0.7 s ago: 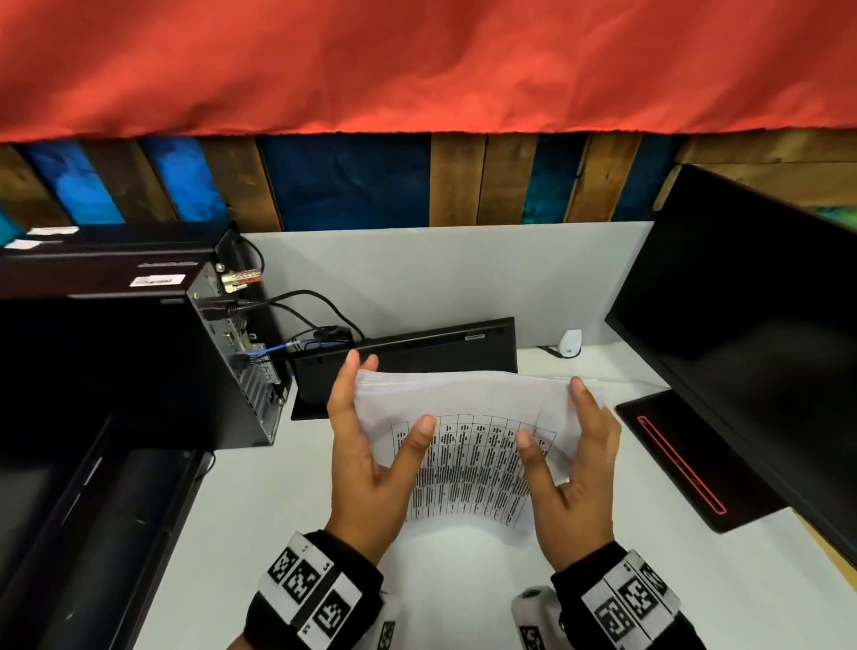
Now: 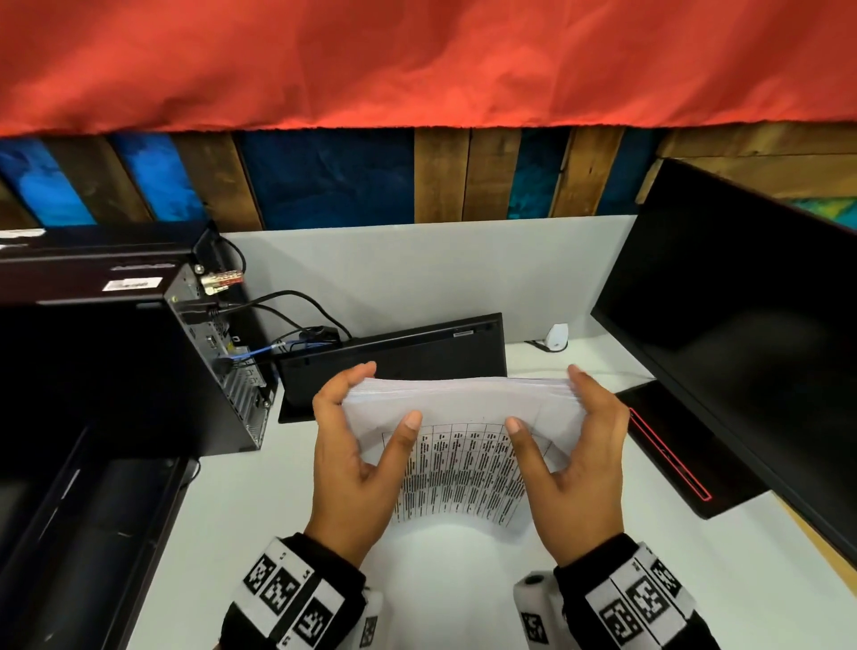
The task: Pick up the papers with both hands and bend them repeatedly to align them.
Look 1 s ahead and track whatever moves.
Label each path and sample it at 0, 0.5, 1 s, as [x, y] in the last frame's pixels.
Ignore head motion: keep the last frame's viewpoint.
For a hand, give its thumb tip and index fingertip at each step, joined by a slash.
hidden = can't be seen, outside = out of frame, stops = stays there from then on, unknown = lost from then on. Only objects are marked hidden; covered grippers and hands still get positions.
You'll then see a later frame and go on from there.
stack of printed white papers: [459, 456] [457, 444] [562, 520]
left hand: [412, 417]/[368, 369] [387, 477]/[386, 489] [504, 538]/[499, 535]
right hand: [515, 424]/[567, 369] [523, 479]/[524, 462] [619, 511]/[629, 504]

